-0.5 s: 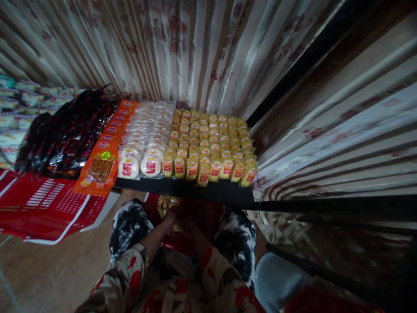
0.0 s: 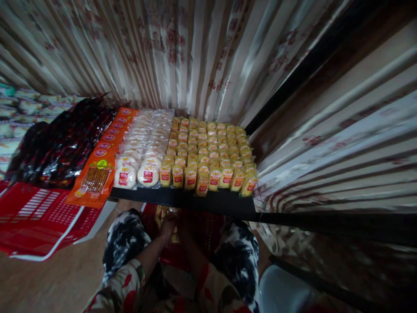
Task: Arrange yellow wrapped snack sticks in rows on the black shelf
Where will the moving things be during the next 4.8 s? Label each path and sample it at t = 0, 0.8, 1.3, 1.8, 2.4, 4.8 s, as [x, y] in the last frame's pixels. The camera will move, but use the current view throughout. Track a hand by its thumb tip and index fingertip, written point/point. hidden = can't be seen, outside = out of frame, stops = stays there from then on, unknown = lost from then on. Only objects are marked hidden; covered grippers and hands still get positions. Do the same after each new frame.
yellow wrapped snack stick: hidden [183, 226] [206, 218] [228, 201] [228, 187] [225, 186]

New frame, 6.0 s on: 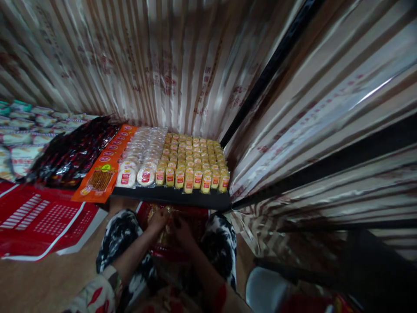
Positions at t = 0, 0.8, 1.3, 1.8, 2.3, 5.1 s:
yellow wrapped snack stick: [169, 221] [191, 213] [209, 206] [218, 192] [216, 187] [215, 187]
left hand: [169, 214]/[168, 217] [185, 213]/[183, 204] [206, 215]/[203, 207] [212, 205]/[215, 195] [214, 200]/[216, 193] [173, 233]/[172, 233]
right hand: [170, 220]/[169, 216] [203, 218]/[204, 208] [212, 211]/[218, 201] [222, 196]/[226, 189] [220, 194]/[222, 186] unknown

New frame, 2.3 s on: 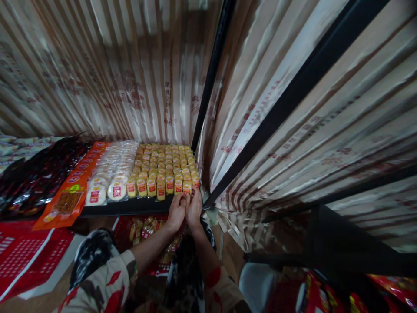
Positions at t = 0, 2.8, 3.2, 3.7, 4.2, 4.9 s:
yellow wrapped snack stick: hidden hidden hidden [146, 233] [146, 235] [137, 234]
left hand: [184, 201]/[186, 194] [154, 244]/[154, 244] unknown

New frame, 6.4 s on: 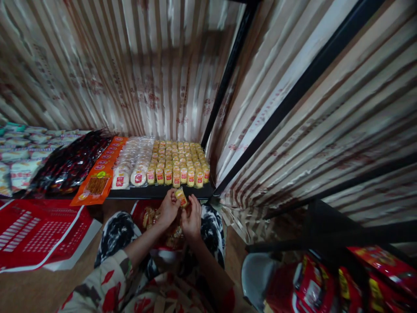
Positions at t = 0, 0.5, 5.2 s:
yellow wrapped snack stick: [182, 198] [202, 181] [207, 180]
left hand: [179, 200]/[177, 191] [202, 186]/[203, 180] [159, 215]/[158, 209]
right hand: [186, 210]/[188, 198] [200, 204]/[206, 189] [173, 211]/[172, 210]

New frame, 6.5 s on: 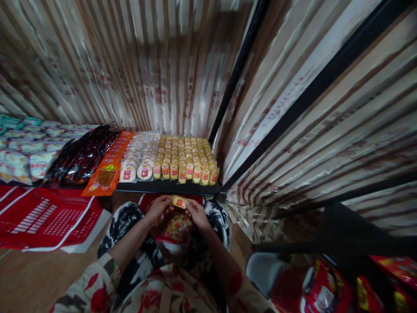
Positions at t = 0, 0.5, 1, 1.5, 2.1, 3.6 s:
yellow wrapped snack stick: [179, 203] [183, 203] [194, 193] [189, 179] [190, 177] [191, 175]
left hand: [174, 199]/[174, 200] [181, 211]/[181, 206] [186, 200]/[186, 194] [187, 192]/[190, 186] [187, 193]/[192, 185] [191, 189]/[195, 182]
right hand: [186, 203]/[184, 202] [192, 198]/[192, 194] [194, 197]/[195, 191] [192, 185]/[194, 176] [194, 183]/[194, 178] [197, 187]/[195, 176]

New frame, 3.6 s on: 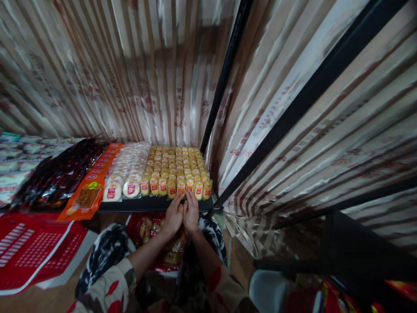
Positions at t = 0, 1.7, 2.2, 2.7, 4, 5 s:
yellow wrapped snack stick: hidden hidden hidden [154, 226] [182, 209] [190, 192]

